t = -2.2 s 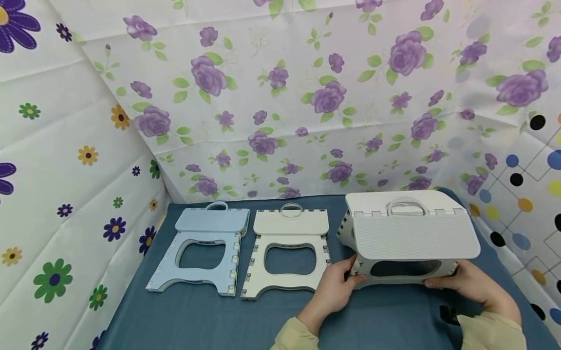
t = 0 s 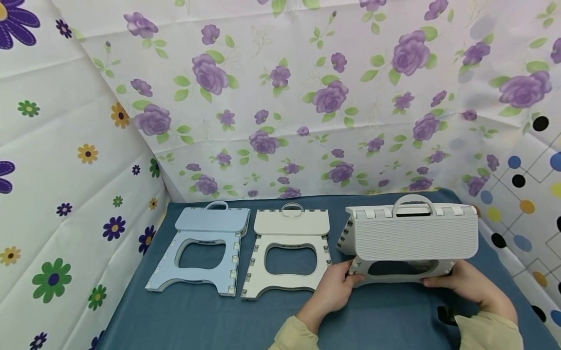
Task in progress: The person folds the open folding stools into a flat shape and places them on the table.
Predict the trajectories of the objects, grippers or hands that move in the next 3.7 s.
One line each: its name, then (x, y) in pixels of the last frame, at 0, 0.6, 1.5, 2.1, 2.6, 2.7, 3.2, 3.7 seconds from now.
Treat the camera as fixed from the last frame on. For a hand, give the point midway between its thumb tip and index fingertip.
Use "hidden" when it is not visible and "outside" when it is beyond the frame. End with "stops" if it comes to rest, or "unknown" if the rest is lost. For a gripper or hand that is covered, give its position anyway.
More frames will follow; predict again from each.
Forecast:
right hand: (419, 261) (417, 262) (420, 260) (422, 260) (421, 260) (421, 259) (425, 259) (437, 269)

